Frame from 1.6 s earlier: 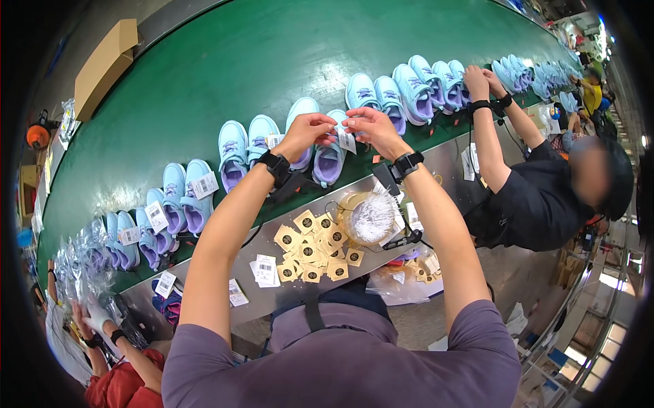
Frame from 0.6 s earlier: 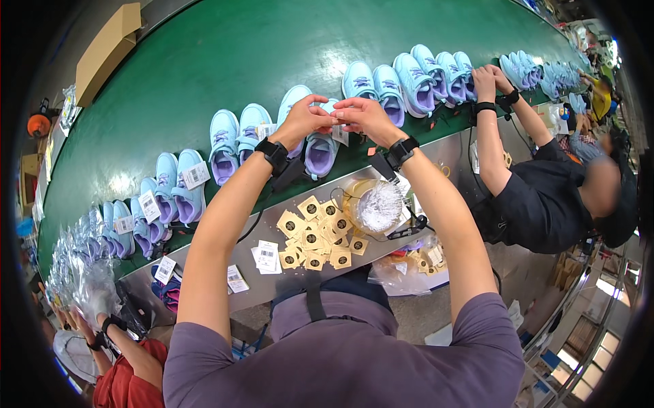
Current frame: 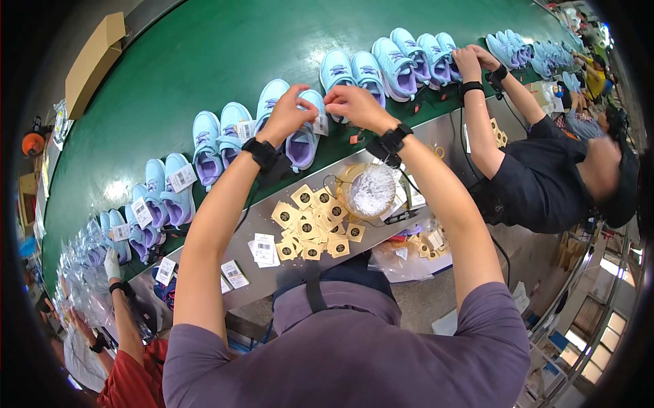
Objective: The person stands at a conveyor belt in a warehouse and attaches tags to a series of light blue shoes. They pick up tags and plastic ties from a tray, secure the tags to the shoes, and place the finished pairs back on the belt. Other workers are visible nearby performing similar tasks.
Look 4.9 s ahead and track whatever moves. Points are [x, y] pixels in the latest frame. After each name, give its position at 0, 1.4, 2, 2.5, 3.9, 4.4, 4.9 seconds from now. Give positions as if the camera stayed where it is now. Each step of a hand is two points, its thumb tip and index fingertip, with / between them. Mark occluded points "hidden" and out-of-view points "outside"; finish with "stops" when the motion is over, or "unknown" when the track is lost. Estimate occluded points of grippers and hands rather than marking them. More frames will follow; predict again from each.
white and green barcode tag: hidden [281, 243] [287, 232] [369, 213] [412, 139] [460, 119] [435, 125]
tan tag with round logo: [355, 233] [353, 237] [357, 225] [360, 206] hidden hidden hidden
pair of light blue shoes: [401, 63] [401, 63] [401, 63] [401, 63] [401, 63] [400, 64] [384, 75]
left hand: [315, 113]/[310, 87] [271, 234]/[254, 241] [280, 226]/[274, 230] [361, 207]/[358, 202] [428, 177]/[439, 166] [421, 89]/[412, 83] [396, 102]/[395, 99]
right hand: [328, 108]/[329, 103] [363, 244]/[367, 229] [369, 228]/[373, 224] [379, 202]/[372, 202] [434, 164]/[429, 163] [479, 111]/[477, 111] [430, 104]/[424, 98]

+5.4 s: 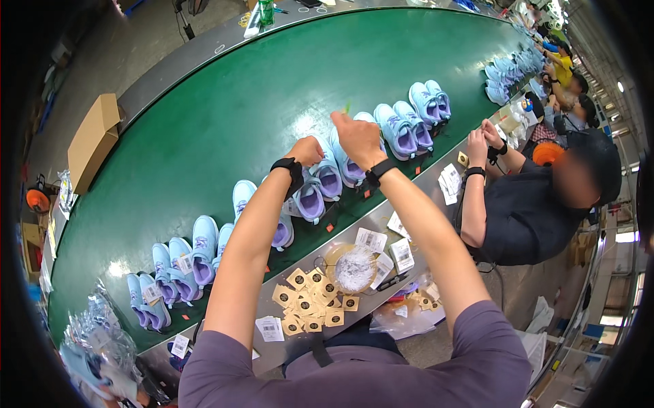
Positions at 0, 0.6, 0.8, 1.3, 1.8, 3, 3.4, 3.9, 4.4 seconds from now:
white and green barcode tag: [347, 110] hidden hidden hidden [320, 151] hidden hidden [328, 161] [328, 161]
left hand: [318, 161]/[320, 158] [314, 158]/[316, 156] [313, 159]/[313, 157] [319, 159]/[316, 155] [311, 149]/[315, 148] [321, 155]/[315, 144] [324, 154]/[319, 140] [387, 235]/[384, 184] [398, 229]/[388, 189]
right hand: [342, 128]/[340, 123] [326, 156]/[327, 157] [327, 155]/[326, 155] [326, 152]/[329, 148] [326, 143]/[324, 140] [323, 149]/[323, 145] [358, 150]/[356, 145] [418, 217]/[415, 213] [413, 219]/[412, 220]

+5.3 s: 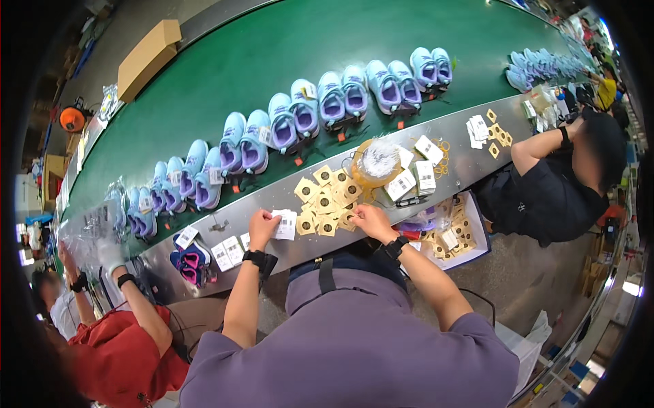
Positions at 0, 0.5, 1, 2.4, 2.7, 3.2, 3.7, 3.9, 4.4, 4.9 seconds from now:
white and green barcode tag: [285, 223] [341, 226] [337, 213] [400, 144] [414, 105] [413, 108] [413, 109] [412, 110] hidden hidden
tan tag with round logo: [348, 219] [344, 216] [323, 223] [394, 153] [413, 124] hidden hidden hidden hidden hidden
pair of light blue shoes: [393, 86] [393, 86] [393, 86] [393, 86] [393, 86] [393, 86] [377, 99] [377, 97] [366, 111] [365, 108]
left hand: [279, 217]/[270, 220] [332, 222]/[331, 221] [328, 203]/[326, 194] [396, 161]/[394, 154] [412, 153]/[419, 146] [419, 101]/[417, 92] [386, 123]/[382, 121] [387, 114]/[382, 112] [375, 101]/[376, 101] [372, 100]/[372, 99]
right hand: [353, 219]/[359, 216] [346, 218]/[349, 222] [362, 199]/[355, 191] [406, 154]/[404, 148] [421, 143]/[418, 139] [438, 91]/[437, 91] [420, 103]/[414, 103] [413, 110]/[406, 106] [387, 102]/[387, 98] [376, 104]/[376, 102]

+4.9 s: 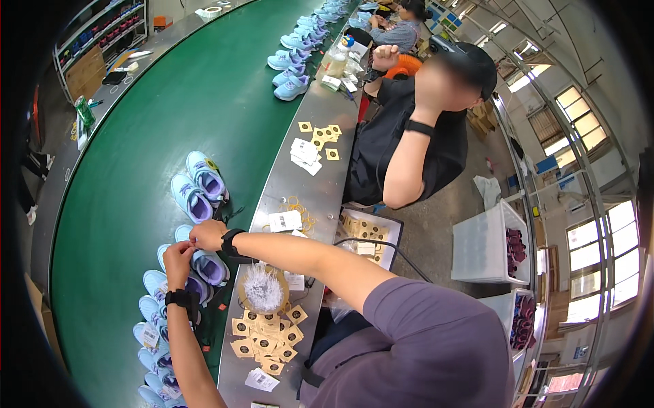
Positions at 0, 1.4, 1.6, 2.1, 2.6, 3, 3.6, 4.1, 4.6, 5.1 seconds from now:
white and green barcode tag: hidden [203, 260] [203, 262] [202, 268] [199, 274] [192, 295] stops
pair of light blue shoes: [194, 265] [193, 284] [193, 286] [190, 294] [188, 298] [177, 316] stops
left hand: [192, 249]/[191, 246] [181, 256]/[173, 251] [182, 261]/[174, 254] [179, 268]/[171, 262] [177, 273]/[169, 267] [178, 282]/[167, 272] [193, 294]/[192, 289] [280, 299]/[239, 269] [269, 270]/[256, 249] [271, 293]/[250, 272]
right hand: [199, 246]/[197, 243] [180, 250]/[179, 245] [181, 257]/[177, 250] [179, 265]/[176, 256] [178, 271]/[174, 263] [181, 272]/[179, 265] [272, 268]/[265, 255] [269, 287]/[264, 281] [282, 282]/[275, 279] [307, 277]/[300, 281]

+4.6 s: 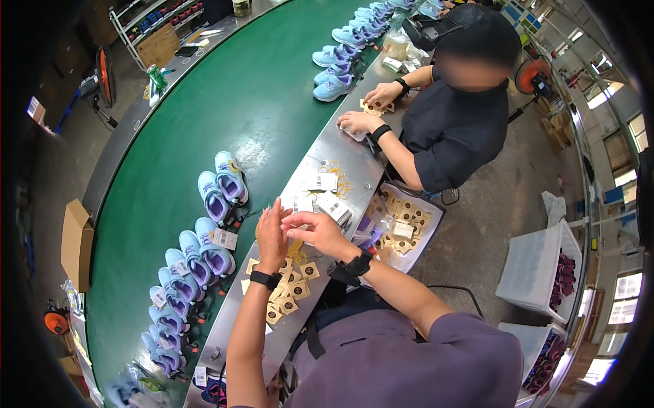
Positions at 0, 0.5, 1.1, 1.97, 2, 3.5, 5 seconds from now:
left hand: [289, 222]/[280, 199] [281, 239]/[263, 212] [253, 316]/[251, 312] [294, 336]/[288, 323] [299, 333]/[293, 319] [302, 329]/[305, 327] [265, 308]/[268, 307]
right hand: [290, 229]/[286, 226] [308, 227]/[302, 229] [287, 287]/[287, 286] [296, 329]/[294, 325] [298, 331]/[295, 327] [383, 327]/[380, 318] [356, 281]/[359, 273]

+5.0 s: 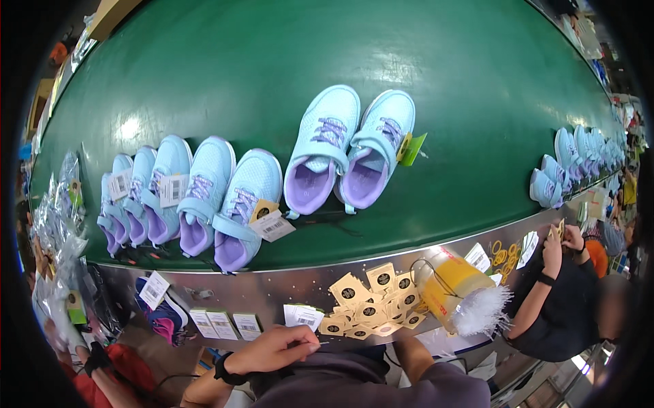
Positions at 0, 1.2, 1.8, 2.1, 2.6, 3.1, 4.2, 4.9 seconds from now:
left hand: [313, 349]/[315, 348] [300, 365]/[306, 358] [258, 287]/[262, 289] [255, 270]/[256, 272] [252, 290]/[250, 283] [330, 354]/[333, 339] outside [374, 371]/[381, 362]
right hand: [368, 311]/[373, 303] [370, 374]/[370, 372] [377, 316]/[376, 316] [379, 316]/[375, 315] [394, 316]/[393, 313] [419, 322]/[433, 312] [406, 325]/[412, 313] [381, 321]/[384, 311]

